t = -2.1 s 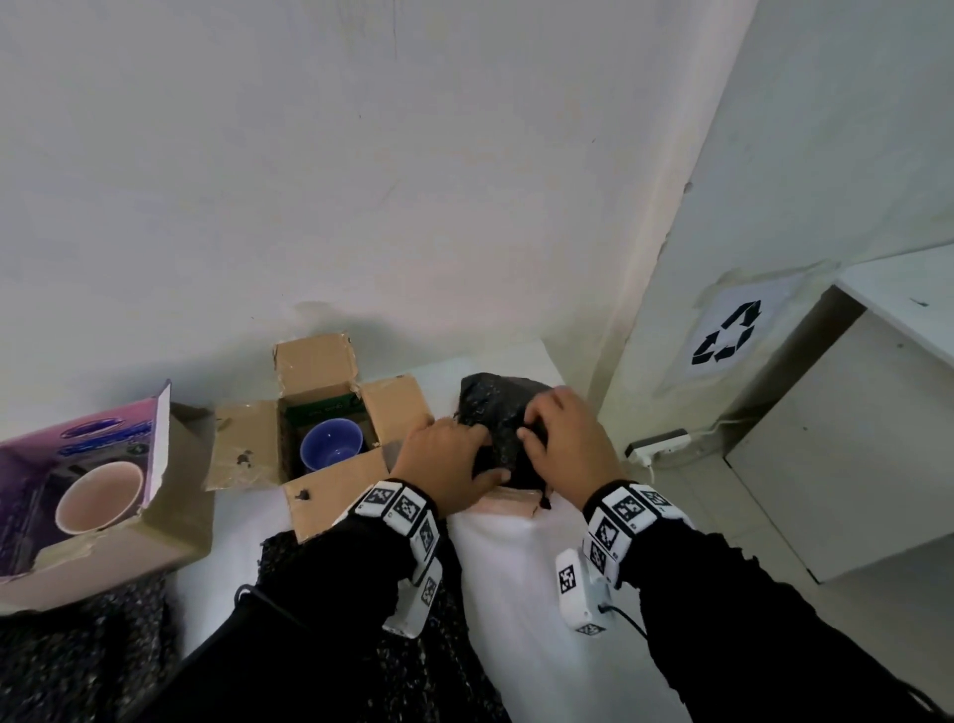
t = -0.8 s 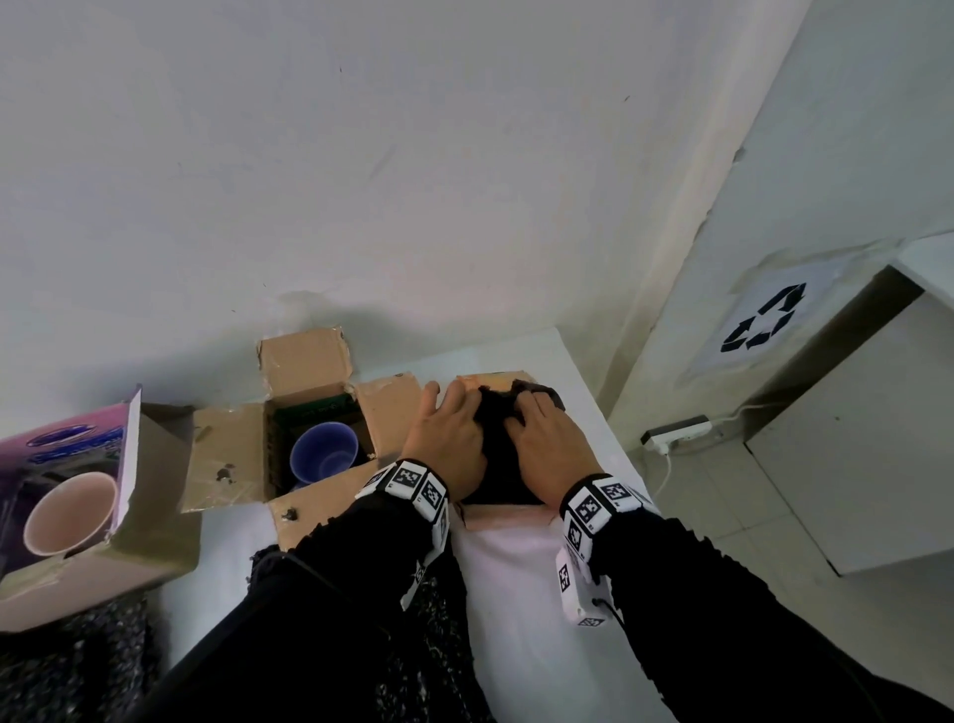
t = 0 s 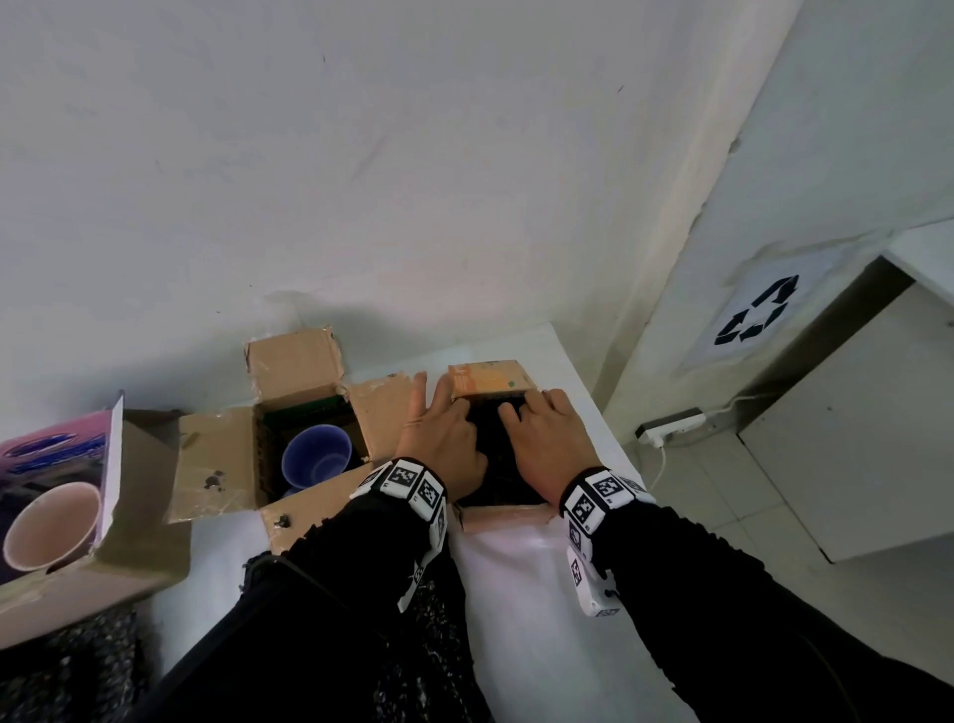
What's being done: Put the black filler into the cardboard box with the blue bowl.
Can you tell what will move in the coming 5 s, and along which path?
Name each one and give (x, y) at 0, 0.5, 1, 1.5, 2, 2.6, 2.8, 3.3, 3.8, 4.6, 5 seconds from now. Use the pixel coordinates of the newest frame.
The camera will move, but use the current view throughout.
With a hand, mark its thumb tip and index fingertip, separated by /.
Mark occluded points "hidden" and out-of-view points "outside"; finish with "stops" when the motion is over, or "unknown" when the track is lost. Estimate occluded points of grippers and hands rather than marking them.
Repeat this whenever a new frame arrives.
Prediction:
left hand: (480, 445)/(463, 431) (465, 440)/(464, 435) (462, 460)/(459, 463) (450, 457)/(456, 467) (470, 485)/(474, 431) (460, 482)/(470, 427) (459, 482)/(481, 410) (461, 464)/(462, 428) (481, 482)/(462, 477) (495, 549)/(479, 508) (493, 539)/(475, 500)
right hand: (523, 437)/(518, 431) (548, 456)/(546, 445) (553, 483)/(551, 468) (560, 484)/(551, 475) (542, 467)/(527, 422) (528, 476)/(510, 428) (526, 479)/(507, 418) (533, 480)/(520, 433) (544, 483)/(545, 479) (546, 491)/(530, 473) (513, 446)/(520, 401)

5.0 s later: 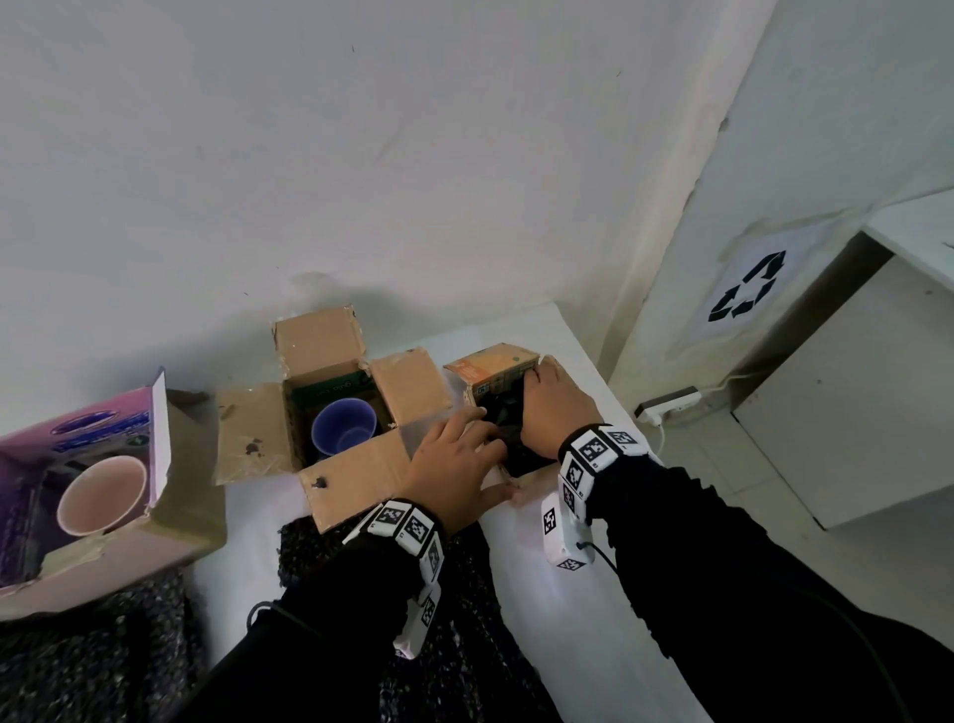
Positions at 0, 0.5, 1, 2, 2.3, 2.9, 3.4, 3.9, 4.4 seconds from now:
small cardboard box with lid: (510, 423) (514, 423) (529, 422) (535, 424) (528, 416) (536, 419) (535, 428) (540, 434) (546, 432)
black filler sheet: (507, 422) (516, 430) (530, 423) (530, 421) (530, 421) (530, 421) hidden hidden hidden
left hand: (514, 493)/(496, 460) (516, 494)/(498, 464) (511, 488)/(504, 470) (505, 478)/(497, 424) (502, 482)/(495, 426) (505, 481)/(496, 428) (508, 478)/(491, 403) (499, 483)/(499, 447) (508, 485)/(506, 446)
right hand: (528, 411)/(532, 370) (551, 406)/(543, 399) (557, 448)/(584, 444) (558, 372)/(570, 364) (539, 349)/(544, 366) (543, 313)/(549, 307) (559, 475)/(552, 477) (569, 474)/(570, 488) (566, 492)/(582, 489)

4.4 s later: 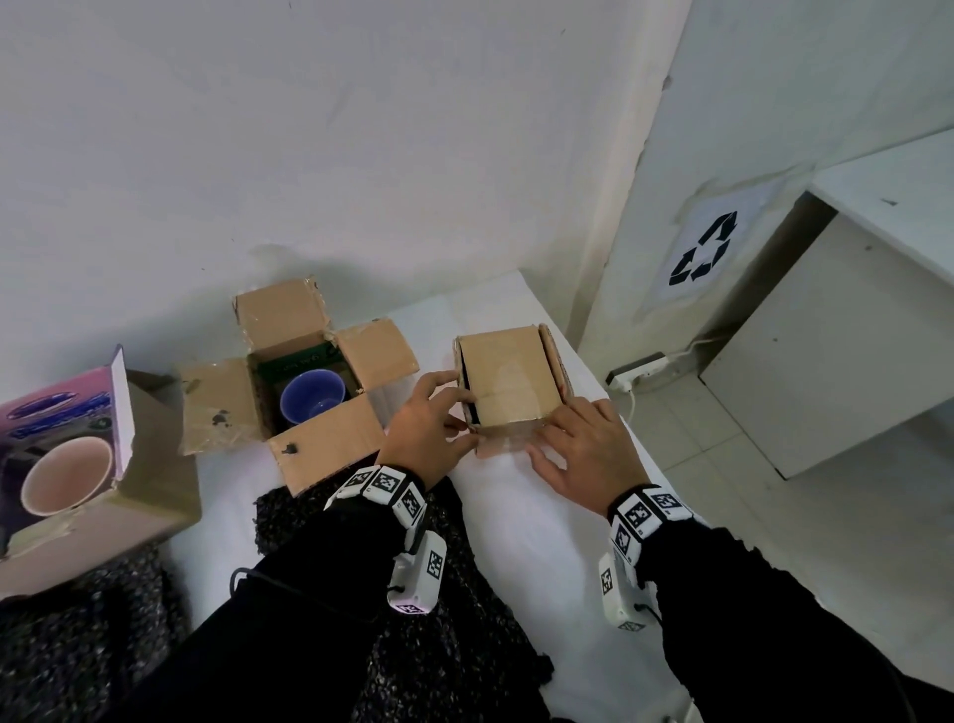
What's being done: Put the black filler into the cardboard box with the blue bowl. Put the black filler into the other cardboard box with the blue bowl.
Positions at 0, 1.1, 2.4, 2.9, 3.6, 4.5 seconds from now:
small cardboard box with lid: (510, 388) (498, 348) (501, 338) stops
black filler sheet: hidden hidden (348, 509) (382, 562) (366, 525) (278, 339)
left hand: (476, 441)/(473, 404) (463, 377)/(452, 344) (331, 522)/(314, 517) (386, 630)/(378, 615) (296, 541)/(293, 517) (259, 378)/(254, 342)
right hand: (531, 442)/(547, 438) (522, 382)/(538, 354) (371, 517)/(376, 470) (427, 507)/(423, 515) (421, 466)/(427, 473) (322, 336)/(315, 325)

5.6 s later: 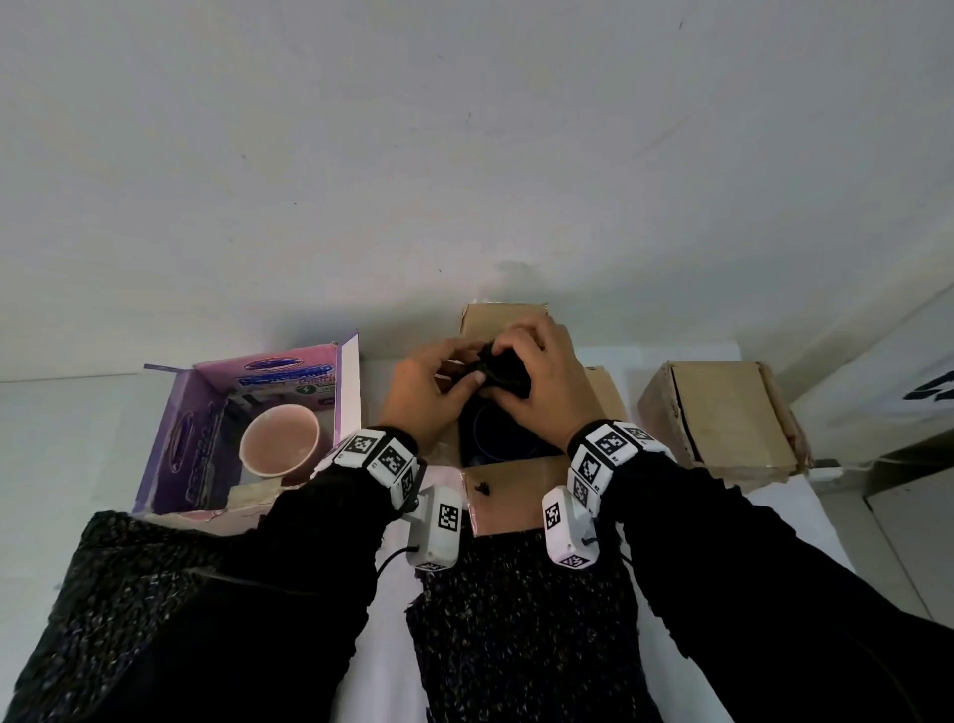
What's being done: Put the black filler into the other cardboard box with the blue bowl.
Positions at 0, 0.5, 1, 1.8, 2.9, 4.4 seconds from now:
black filler sheet: (501, 373) (493, 398) (491, 388) (527, 399) stops
black filler sheet: (522, 604) (522, 604) (522, 604) (522, 604) (525, 579) (520, 447)
left hand: (477, 377)/(483, 343) (471, 404)/(474, 400) (469, 405)/(461, 406) (502, 481)/(495, 472) (493, 580)/(492, 563) (484, 468)/(489, 463)
right hand: (489, 388)/(498, 355) (507, 413)/(499, 397) (512, 394)/(510, 386) (542, 457)/(529, 444) (568, 580)/(556, 564) (554, 453)/(533, 454)

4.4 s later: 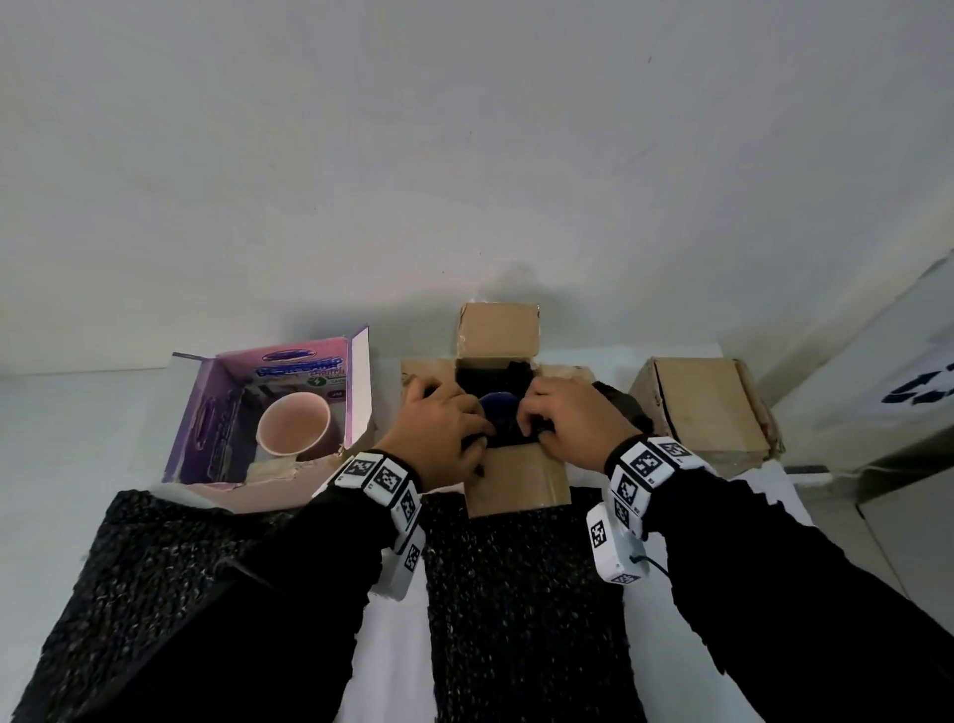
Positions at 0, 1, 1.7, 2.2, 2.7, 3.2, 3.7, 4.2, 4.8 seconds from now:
black filler sheet: (514, 432) (505, 444) (534, 437) (532, 430) (525, 441) hidden hidden hidden (549, 430)
left hand: (481, 447)/(486, 446) (498, 457)/(475, 456) (497, 456)/(477, 447) (485, 456)/(491, 435) (474, 444)/(470, 405) (446, 430)/(466, 388) (444, 447)/(460, 419) (458, 459)/(458, 444) (468, 470)/(484, 456)
right hand: (545, 436)/(526, 437) (522, 433)/(515, 448) (541, 450)/(525, 436) (543, 428)/(547, 431) (535, 433)/(545, 430) (508, 418)/(482, 392) (496, 411)/(476, 405) (504, 424)/(473, 418) (525, 468)/(528, 455)

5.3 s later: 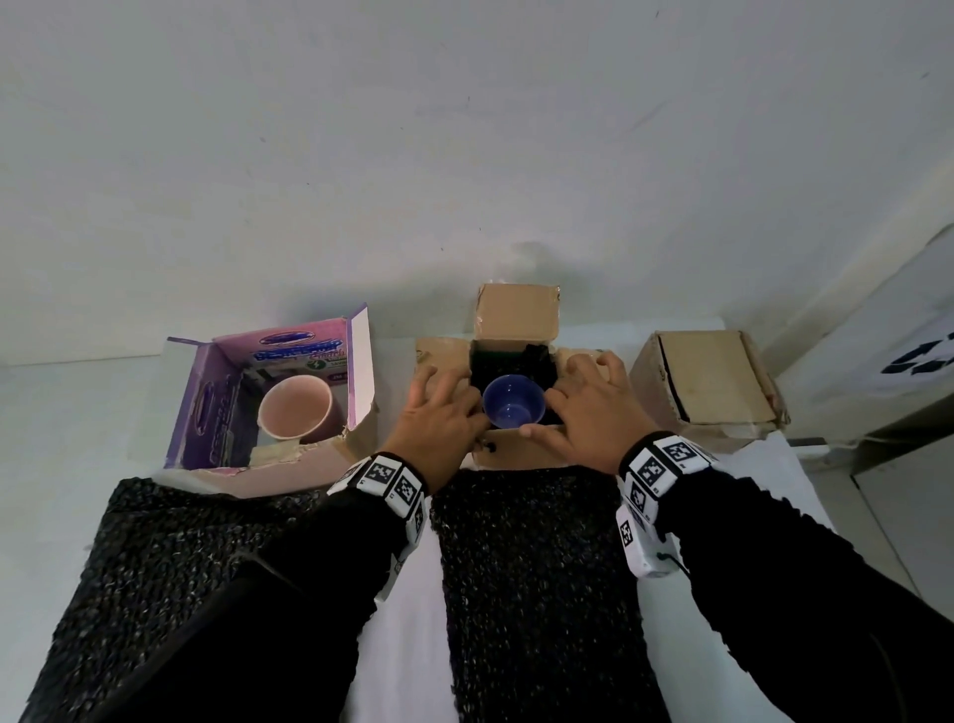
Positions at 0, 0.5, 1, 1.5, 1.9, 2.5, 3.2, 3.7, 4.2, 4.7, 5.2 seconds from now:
black filler sheet: (531, 532) (531, 532) (538, 550) (543, 543) (548, 508) (526, 449) (496, 384) (488, 386) (489, 384) (486, 391) (484, 401)
left hand: (454, 451)/(471, 432) (469, 457)/(483, 434) (519, 605)/(504, 565) (523, 553)/(523, 532) (483, 515)/(531, 474) (466, 467)/(475, 446) (455, 426)/(459, 404) (479, 439)/(476, 424) (463, 430)/(469, 406) (461, 432)/(472, 410) (487, 419)/(489, 407)
right hand: (524, 426)/(558, 418) (533, 427)/(556, 418) (570, 587)/(578, 562) (561, 575)/(576, 529) (566, 525)/(562, 495) (570, 447)/(564, 449) (527, 355)/(515, 347) (499, 370)/(480, 371) (497, 371)/(487, 360) (504, 390)/(482, 368) (514, 396)/(485, 386)

